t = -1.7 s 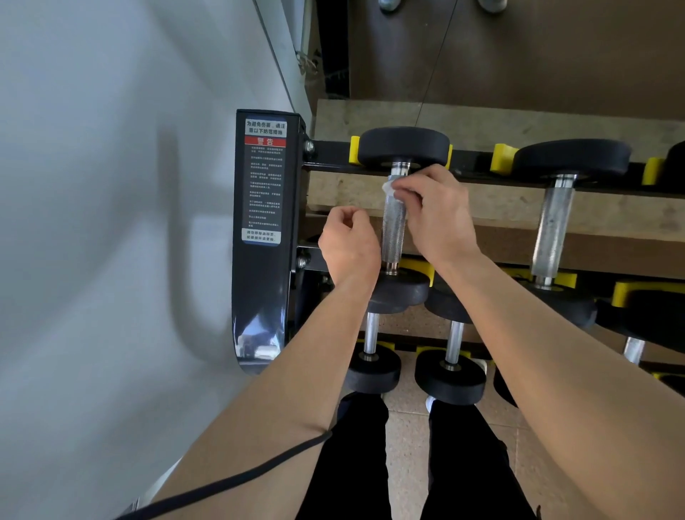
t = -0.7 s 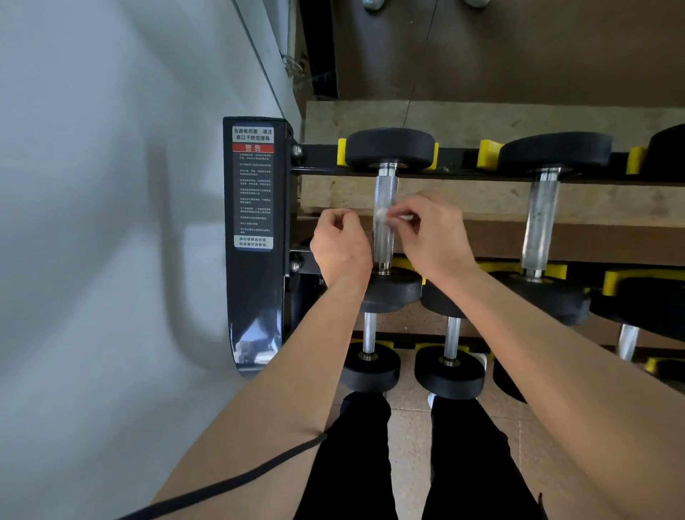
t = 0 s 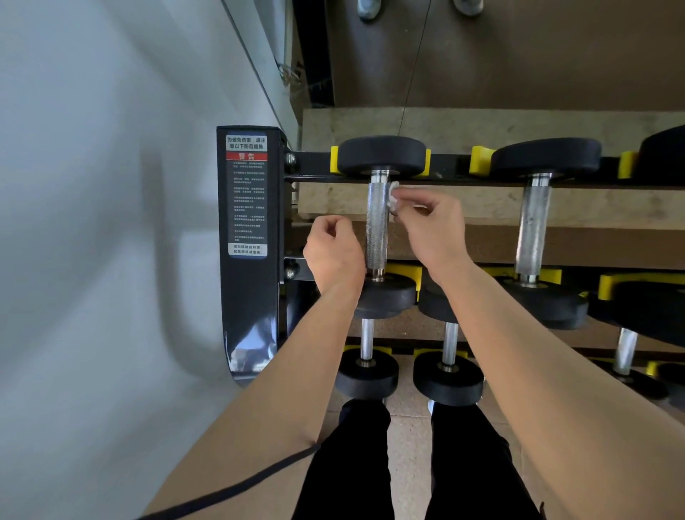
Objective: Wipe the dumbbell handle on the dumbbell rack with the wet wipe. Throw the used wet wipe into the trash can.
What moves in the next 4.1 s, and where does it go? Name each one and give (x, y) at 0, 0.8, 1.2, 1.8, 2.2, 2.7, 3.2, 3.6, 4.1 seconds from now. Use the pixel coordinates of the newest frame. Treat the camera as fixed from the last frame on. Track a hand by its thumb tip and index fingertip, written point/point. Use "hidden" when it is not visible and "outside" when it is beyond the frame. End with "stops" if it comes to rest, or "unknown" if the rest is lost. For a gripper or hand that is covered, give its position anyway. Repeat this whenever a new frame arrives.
white wet wipe: (394, 199) (388, 214) (394, 203) (462, 285) (575, 411) outside outside outside hidden
left hand: (340, 224)/(350, 221) (340, 224)/(351, 226) (341, 227)/(352, 225) (336, 256)/(349, 257) (414, 404)/(404, 385) outside/(480, 519) outside outside outside
right hand: (397, 199)/(391, 188) (390, 213)/(387, 207) (397, 199)/(393, 195) (466, 290)/(454, 273) (602, 410)/(568, 402) outside outside outside outside

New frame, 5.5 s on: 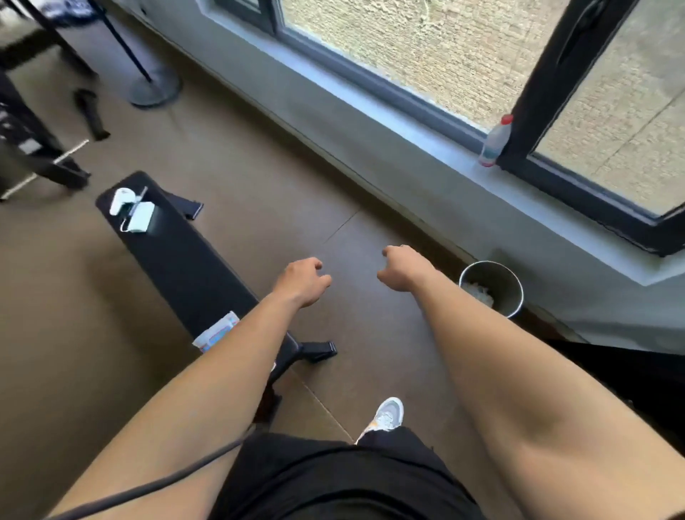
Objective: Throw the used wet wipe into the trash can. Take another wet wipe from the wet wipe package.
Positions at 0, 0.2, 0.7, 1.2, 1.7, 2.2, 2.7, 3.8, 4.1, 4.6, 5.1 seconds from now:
blue and white wet wipe package: (227, 343) (227, 343) (227, 343) (234, 370) (253, 366) (253, 370) (253, 370) (248, 376) stops
left hand: (328, 278)/(320, 266) (245, 315)/(241, 308) (169, 398)/(171, 392) (224, 380)/(220, 369) (258, 373)/(243, 359) (247, 367)/(247, 359) (233, 363)/(237, 359) (244, 375)/(237, 376) (242, 379)/(240, 373) (241, 380)/(245, 371) (246, 369)/(247, 370)
right hand: (384, 270)/(386, 258) (298, 290)/(302, 277) (217, 373)/(225, 354) (250, 371)/(253, 358) (255, 377)/(258, 352) (261, 379)/(262, 352) (261, 375)/(256, 360) (250, 370)/(250, 368) (250, 369)/(251, 367) stops

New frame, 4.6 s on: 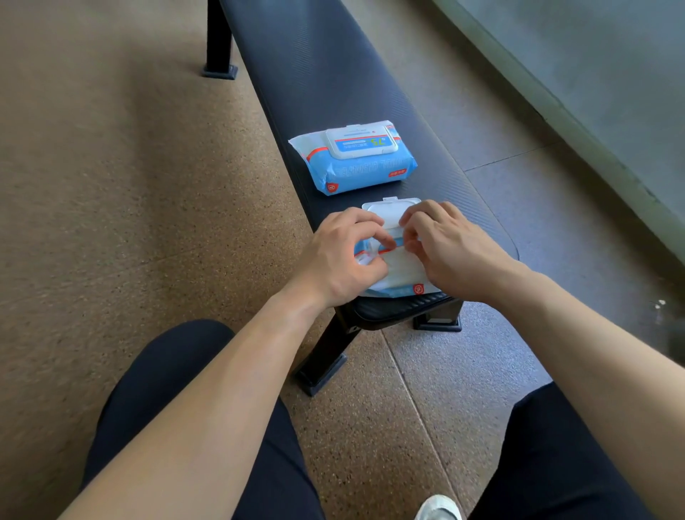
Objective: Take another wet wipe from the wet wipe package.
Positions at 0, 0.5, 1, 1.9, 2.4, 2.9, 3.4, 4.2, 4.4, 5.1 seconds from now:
blue and white wet wipe package: (396, 265) (401, 264) (406, 263) (396, 267) (410, 265) (428, 266) stops
white wet wipe: hidden hidden hidden (396, 220) (394, 206) (426, 214) (423, 203) (419, 198) (419, 194) (388, 181)
left hand: (379, 261)/(393, 248) (399, 244)/(401, 246) (396, 230)/(395, 237) (395, 183)/(400, 194) (388, 176)/(393, 186) (407, 219)/(410, 207) (406, 205)/(395, 193) (376, 193)/(366, 183) (362, 189)/(353, 180) (366, 164)/(376, 148)
right hand: (411, 240)/(412, 239) (414, 241)/(414, 243) (411, 251)/(413, 240) (403, 262)/(407, 241) (418, 249)/(444, 230) (437, 193)/(446, 193) (436, 197)/(430, 199) (449, 207)/(452, 216) (466, 209)/(469, 220) (497, 185)/(508, 194)

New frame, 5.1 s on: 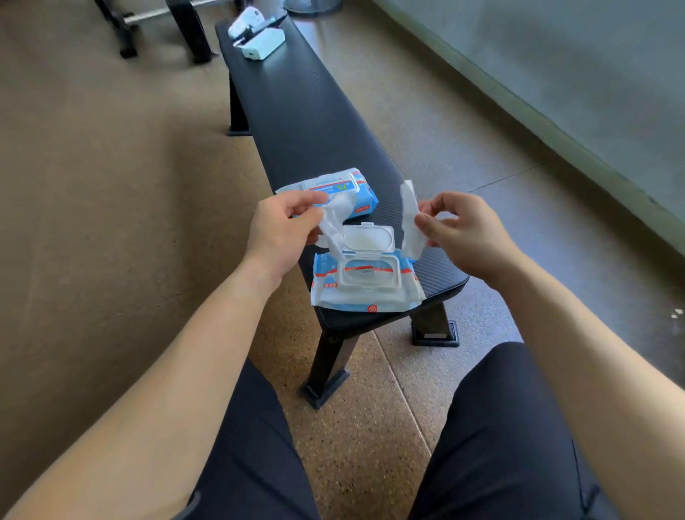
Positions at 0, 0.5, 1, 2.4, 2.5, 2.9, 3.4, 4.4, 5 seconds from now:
blue and white wet wipe package: (367, 281) (367, 281) (375, 284) (360, 277) (360, 276) (355, 274) (351, 270) (348, 264) (351, 253)
white wet wipe: (335, 220) (356, 259) hidden (325, 233) (324, 232) (327, 230) (322, 227) (322, 221) (326, 215)
white wet wipe: (411, 221) (412, 251) (404, 259) (369, 259) (368, 255) (351, 257) hidden hidden hidden
left hand: (316, 209)/(323, 197) (359, 234)/(349, 247) (364, 271)/(391, 262) (344, 236)/(346, 234) (345, 234)/(347, 232) (350, 230)/(350, 226) (343, 222)/(343, 219) (346, 220)/(345, 217) (348, 213)/(349, 212)
right hand: (416, 217)/(421, 224) (417, 237)/(421, 241) (407, 245)/(412, 248) (372, 279)/(372, 250) (376, 273)/(370, 239) (361, 266)/(353, 260) (372, 261)/(364, 250) (359, 259)/(359, 261) (353, 263)/(356, 249)

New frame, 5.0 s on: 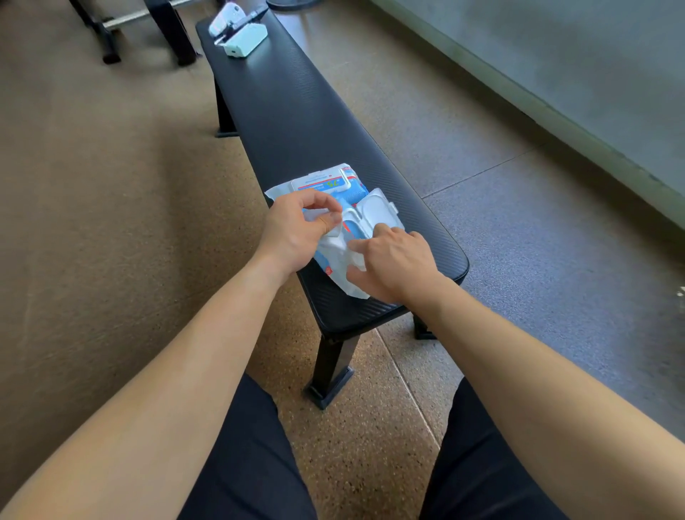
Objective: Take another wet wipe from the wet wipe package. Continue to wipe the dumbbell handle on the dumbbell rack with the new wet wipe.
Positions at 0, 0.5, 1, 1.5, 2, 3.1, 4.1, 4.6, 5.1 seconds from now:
blue and white wet wipe package: (345, 252) (348, 271) (347, 272) (353, 274) (336, 269) (206, 13) hidden hidden hidden
white wet wipe: (316, 214) (317, 247) (307, 250) (297, 253) (287, 256) (189, 86) hidden hidden hidden
left hand: (339, 212)/(339, 211) (334, 249)/(334, 242) (332, 267)/(343, 253) (333, 270)/(346, 256) (299, 251)/(307, 245) outside/(48, 64) unknown
right hand: (347, 262)/(350, 247) (355, 273)/(363, 234) (354, 292)/(360, 267) (368, 274)/(365, 247) (347, 303)/(352, 278) (216, 40)/(226, 76) unknown

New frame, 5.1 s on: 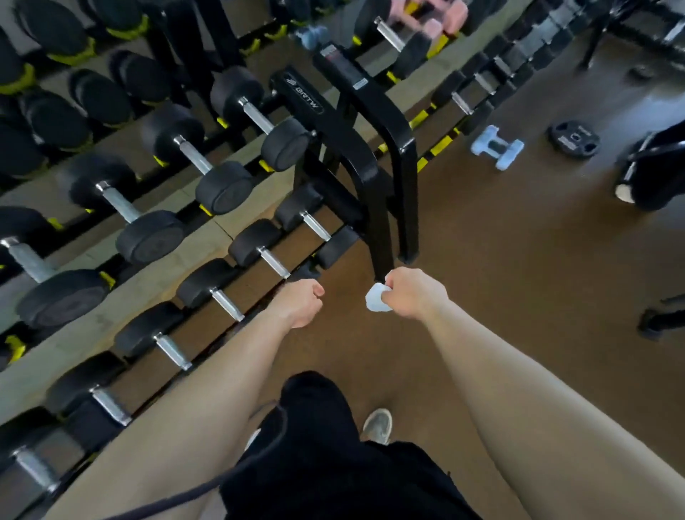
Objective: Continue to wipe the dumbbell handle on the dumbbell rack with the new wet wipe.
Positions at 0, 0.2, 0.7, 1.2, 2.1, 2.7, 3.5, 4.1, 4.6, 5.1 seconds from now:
white wet wipe: (378, 298) (386, 270) (378, 217) (343, 219) (316, 222) stops
left hand: (318, 300)/(321, 292) (332, 275)/(330, 270) (338, 228)/(335, 229) (329, 227)/(330, 219) (306, 224)/(305, 222) (310, 224)/(309, 221) (312, 231)/(311, 234) stops
right hand: (391, 291)/(390, 293) (396, 259)/(394, 260) (383, 204)/(377, 206) (344, 209)/(338, 212) (324, 208)/(321, 210) (323, 213)/(319, 212) (316, 226)/(310, 220) (313, 220)/(312, 220) stops

